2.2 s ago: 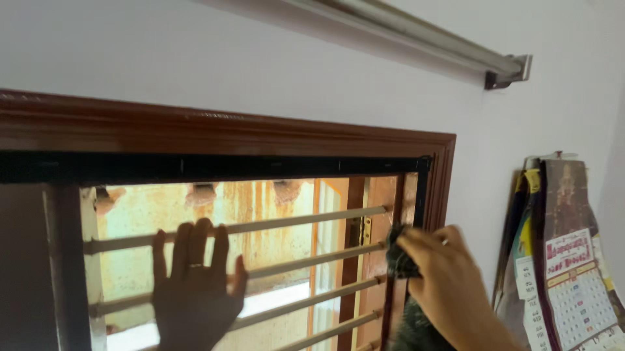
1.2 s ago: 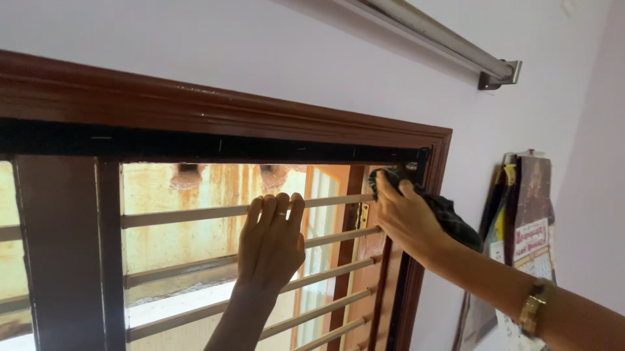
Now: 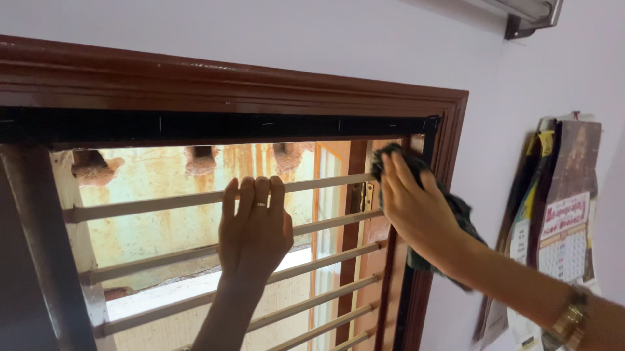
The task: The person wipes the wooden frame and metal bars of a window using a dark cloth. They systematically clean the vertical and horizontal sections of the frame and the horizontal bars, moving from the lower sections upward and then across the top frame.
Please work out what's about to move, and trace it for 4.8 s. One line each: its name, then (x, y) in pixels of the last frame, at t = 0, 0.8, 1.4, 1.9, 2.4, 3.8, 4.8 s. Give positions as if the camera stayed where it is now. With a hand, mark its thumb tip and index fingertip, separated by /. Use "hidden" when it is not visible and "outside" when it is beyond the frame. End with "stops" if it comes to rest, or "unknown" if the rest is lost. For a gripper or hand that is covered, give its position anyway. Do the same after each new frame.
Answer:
dark green plaid cloth: (449, 207) (441, 226) (434, 230) (432, 221) (439, 268) (426, 263) (426, 298)
left hand: (274, 205)/(271, 180) (279, 206)/(269, 176) (283, 211)/(274, 178) (278, 212)/(270, 180) (290, 213)/(280, 181) (336, 256)/(326, 222) (337, 259)/(328, 225)
right hand: (397, 203)/(388, 177) (384, 222)/(375, 198) (382, 221)/(375, 201) (377, 216)/(374, 198) (397, 271)/(386, 244) (374, 256)/(377, 243) (381, 292)/(375, 269)

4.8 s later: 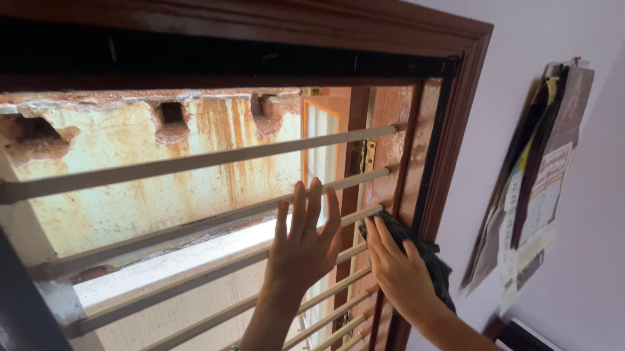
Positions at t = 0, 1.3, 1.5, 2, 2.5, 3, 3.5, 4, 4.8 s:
dark green plaid cloth: (428, 258) (416, 267) (419, 266) (423, 273) (431, 300) (411, 289) (404, 293) stops
left hand: (338, 225)/(329, 190) (336, 224)/(329, 191) (337, 226)/(330, 191) (338, 228)/(331, 192) (337, 229)/(336, 193) (342, 246)/(339, 211) stops
right hand: (381, 254)/(376, 232) (367, 258)/(363, 234) (367, 256)/(364, 237) (366, 253)/(363, 235) (390, 300)/(374, 272) (363, 289)/(358, 262) (359, 295)/(356, 263) (365, 294)/(361, 262) (352, 279)/(352, 256)

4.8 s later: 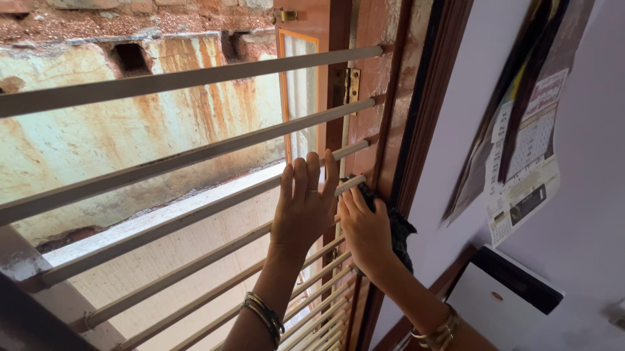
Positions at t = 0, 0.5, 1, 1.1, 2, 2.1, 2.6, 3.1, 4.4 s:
dark green plaid cloth: (396, 226) (376, 302) (391, 273) (409, 249) (349, 302) (351, 299) (355, 280) (364, 259) (386, 280)
left hand: (327, 185)/(323, 152) (337, 206)/(340, 177) (320, 222)/(318, 229) (320, 223)/(317, 228) (324, 226)/(321, 227) (324, 225)/(321, 224) (321, 226)/(320, 234) (317, 218)/(309, 225) (327, 222)/(324, 212)
right hand: (345, 217)/(345, 194) (377, 272)/(362, 238) (396, 270)/(401, 245) (380, 262)/(368, 236) (360, 273)/(364, 244) (365, 268)/(367, 248) (372, 243)/(360, 236) (375, 232)/(366, 227) (404, 258)/(389, 252)

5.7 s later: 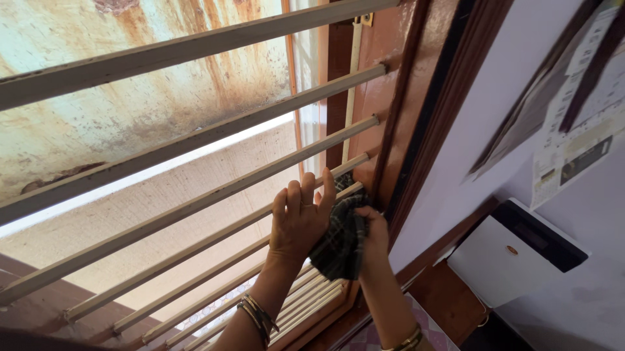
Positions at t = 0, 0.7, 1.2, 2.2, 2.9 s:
dark green plaid cloth: (342, 232) (346, 232) (375, 282) (359, 247) (340, 244)
left hand: (315, 192)/(323, 170) (318, 191)/(326, 168) (347, 220)/(352, 197) (322, 242)/(327, 204) (320, 249)/(324, 216)
right hand: (361, 207)/(350, 205) (364, 213)/(349, 208) (391, 264)/(373, 259) (377, 230)/(363, 227) (357, 227)/(352, 222)

